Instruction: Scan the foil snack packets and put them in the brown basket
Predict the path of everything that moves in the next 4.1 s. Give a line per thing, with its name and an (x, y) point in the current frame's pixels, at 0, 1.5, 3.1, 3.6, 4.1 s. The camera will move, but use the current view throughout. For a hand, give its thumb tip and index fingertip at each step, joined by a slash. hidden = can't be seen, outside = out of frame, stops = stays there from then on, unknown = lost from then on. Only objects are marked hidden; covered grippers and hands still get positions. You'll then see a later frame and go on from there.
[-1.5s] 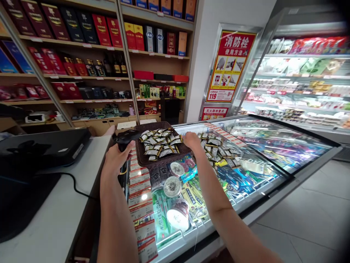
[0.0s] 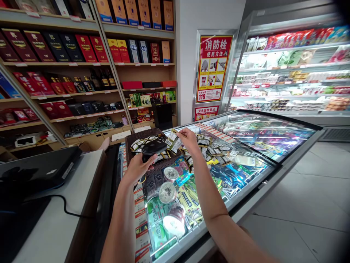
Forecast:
black handheld barcode scanner: (153, 148) (107, 157) (105, 158) (104, 164) (112, 154)
left hand: (158, 155)/(153, 162) (116, 161)/(113, 169) (114, 161)/(110, 167) (110, 167)/(109, 174) (122, 158)/(119, 164)

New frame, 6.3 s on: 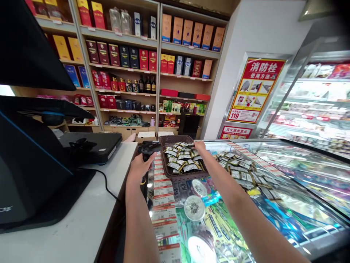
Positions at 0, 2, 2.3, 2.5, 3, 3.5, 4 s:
black handheld barcode scanner: (150, 148) (159, 148) (155, 149) (159, 150) (192, 144) (212, 150) (199, 143)
gold and white foil snack packet: hidden hidden hidden (188, 153) (226, 150) (233, 152) (255, 157)
left hand: (157, 153)/(152, 160) (167, 154)/(159, 160) (162, 154)/(155, 161) (165, 155)/(159, 160) (200, 151)/(189, 158) (221, 160)/(208, 165) (207, 153)/(195, 157)
right hand: (192, 141)/(192, 142) (222, 149)/(221, 149) (191, 154)/(194, 154) (190, 151)/(191, 154) (232, 150)/(240, 155) (238, 151)/(245, 156) (259, 153)/(257, 156)

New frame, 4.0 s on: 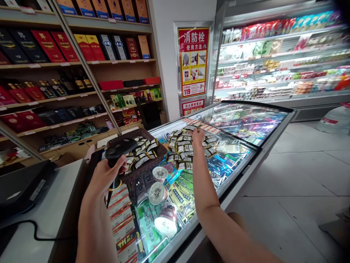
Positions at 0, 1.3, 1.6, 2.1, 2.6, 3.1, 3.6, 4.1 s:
black handheld barcode scanner: (120, 148) (80, 167) (112, 153) (137, 150) (124, 150) (85, 163) (62, 174) (109, 156)
gold and white foil snack packet: hidden hidden (165, 142) (165, 142) (191, 134) hidden hidden hidden
gold and white foil snack packet: hidden hidden hidden hidden hidden hidden (139, 162) (160, 146)
left hand: (128, 156)/(125, 163) (92, 171)/(90, 179) (119, 159)/(119, 167) (144, 158)/(139, 167) (130, 157)/(127, 164) (96, 167)/(93, 176) (70, 177)/(79, 182) (116, 160)/(117, 167)

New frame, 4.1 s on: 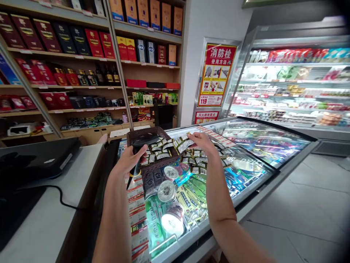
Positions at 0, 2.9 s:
black handheld barcode scanner: (144, 140) (171, 145)
left hand: (151, 145)/(146, 152) (175, 153)/(167, 158)
right hand: (186, 134)/(193, 140) (197, 137)/(197, 140)

